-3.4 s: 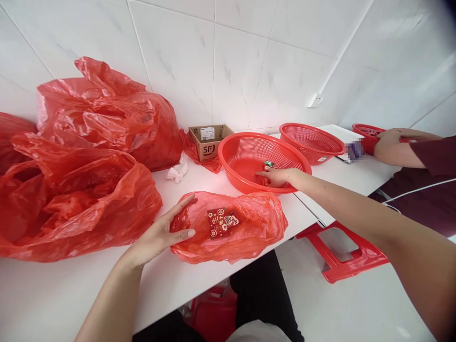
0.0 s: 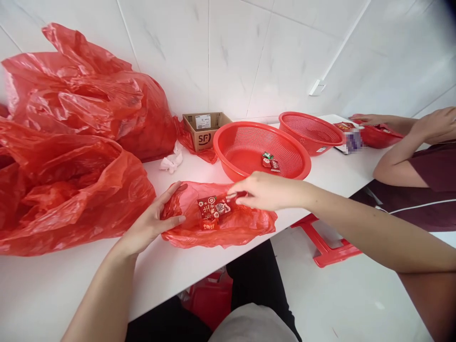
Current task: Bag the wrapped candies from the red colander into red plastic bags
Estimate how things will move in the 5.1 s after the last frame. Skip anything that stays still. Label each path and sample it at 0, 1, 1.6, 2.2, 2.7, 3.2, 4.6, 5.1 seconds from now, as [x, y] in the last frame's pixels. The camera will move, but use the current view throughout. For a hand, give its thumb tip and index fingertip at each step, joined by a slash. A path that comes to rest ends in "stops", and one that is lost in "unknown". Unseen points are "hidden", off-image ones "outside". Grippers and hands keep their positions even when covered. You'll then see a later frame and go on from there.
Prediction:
red plastic bag: [217, 216] [217, 216] [217, 216] [217, 216] [217, 216] [217, 216] [222, 222] [241, 237]
red candy with white lettering: [275, 166] [263, 161] [212, 232] [212, 232] [212, 232] [212, 232] [212, 232] hidden
red candy with round label: [266, 163] [266, 163] [266, 163] [245, 148] [221, 205] [213, 213] [213, 213] hidden
left hand: [185, 214]/[182, 182] [186, 214]/[182, 183] [186, 215]/[182, 183] [186, 216]/[183, 183] [187, 215]/[182, 183] [186, 215]/[181, 184] [176, 220]/[161, 191] unknown
right hand: [239, 200]/[238, 209] [257, 163]/[254, 160] [237, 154]/[226, 149] [242, 164]/[242, 160] [230, 190]/[216, 170] unknown

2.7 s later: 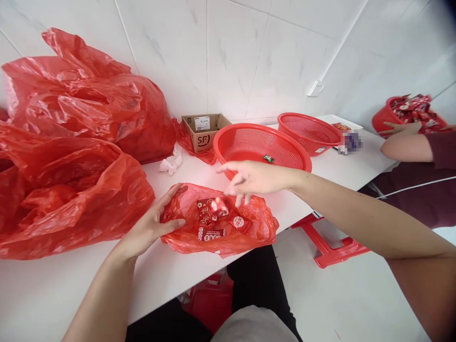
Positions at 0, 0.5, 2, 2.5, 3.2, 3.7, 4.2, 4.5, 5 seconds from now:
red plastic bag: [218, 220] [218, 220] [219, 221] [216, 220] [232, 253] [191, 228] [207, 222] [193, 200] [210, 233]
red candy with round label: [220, 206] [213, 214] [213, 214] hidden hidden hidden hidden hidden hidden
left hand: [186, 217]/[182, 184] [185, 217]/[181, 185] [176, 222]/[160, 193] unknown

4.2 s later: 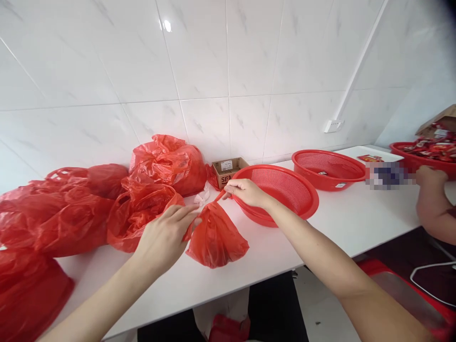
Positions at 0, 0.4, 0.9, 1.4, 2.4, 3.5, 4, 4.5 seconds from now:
red plastic bag: [216, 237] [212, 224] [217, 242] [211, 226] [201, 258] hidden hidden hidden
left hand: [199, 222]/[203, 217] [190, 209]/[208, 214] [213, 210]/[212, 223] [210, 226]/[207, 223] unknown
right hand: [223, 186]/[226, 197] [218, 182]/[221, 191] [209, 199]/[207, 196] [218, 217]/[214, 206] [214, 241]/[218, 246] [227, 266]/[229, 270] [302, 192]/[298, 180] [328, 184]/[328, 179]

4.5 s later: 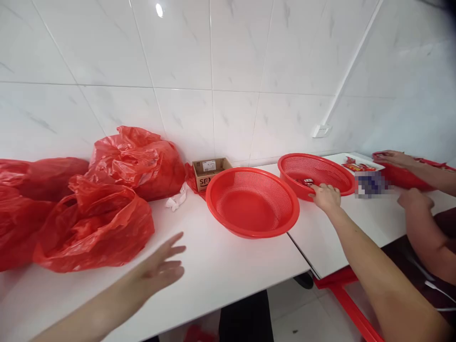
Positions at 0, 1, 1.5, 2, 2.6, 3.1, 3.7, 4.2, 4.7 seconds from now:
red plastic bag: hidden hidden [81, 234] [114, 216] [161, 269] [155, 291] [156, 337] [164, 268] [182, 274]
red colander: [316, 177] [234, 208] [254, 202] [250, 200] stops
left hand: [187, 267]/[188, 239] [157, 322]/[178, 289] [87, 222]/[83, 224] [84, 239]/[112, 243] [110, 296]/[108, 276] [133, 270]/[149, 270] [177, 289]/[187, 277] [159, 255]/[165, 246] [146, 266]/[153, 260]
right hand: [311, 193]/[312, 187] [270, 239]/[253, 240] [245, 226]/[241, 220] [167, 252]/[176, 222] [203, 255]/[197, 252] [208, 292]/[191, 290] [218, 254]/[205, 273] [211, 261]/[191, 260] [217, 277]/[206, 256]

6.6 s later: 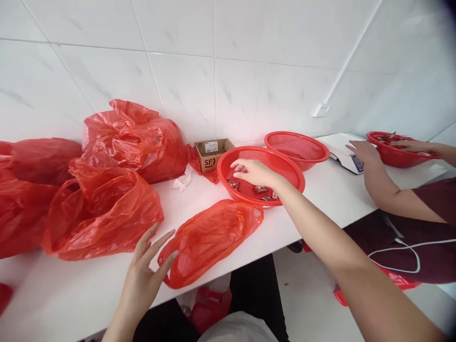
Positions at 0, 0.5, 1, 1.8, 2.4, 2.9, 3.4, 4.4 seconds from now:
bunch of red and dark candies: [234, 184] [237, 183] [239, 173] [220, 227] [217, 235] [207, 236] stops
red and white wrapped candy: hidden hidden hidden [255, 191] [255, 191] [255, 191] [244, 201] [223, 220]
left hand: [176, 252]/[176, 233] [174, 269]/[172, 250] [178, 264]/[175, 245] [181, 247]/[176, 229] stops
right hand: [234, 179]/[229, 172] [241, 193]/[237, 187] [245, 170]/[243, 167] [231, 221]/[229, 217] [219, 236]/[219, 225] [205, 243]/[205, 224] [259, 197]/[252, 185] [226, 219]/[219, 208]

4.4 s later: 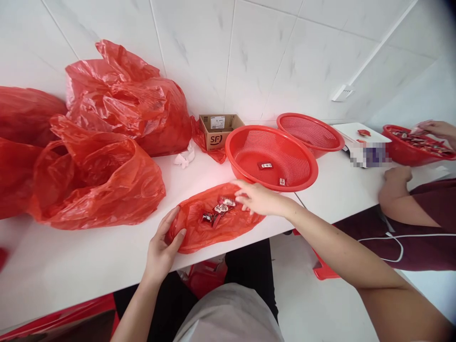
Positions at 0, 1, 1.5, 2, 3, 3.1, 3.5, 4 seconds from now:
red candy with white lettering: hidden [265, 166] [234, 203] stops
small dark red candy: hidden hidden hidden [251, 172] [222, 208] stops
orange-red wrapped candy: hidden hidden hidden hidden hidden [258, 175] [250, 174] [210, 213]
right hand: [234, 201]/[226, 189] [267, 160]/[261, 156] [252, 155]/[245, 153] [250, 178]/[247, 179] [257, 182]/[259, 189] [255, 182]/[256, 184] [248, 167]/[248, 173] [264, 177]/[258, 168]

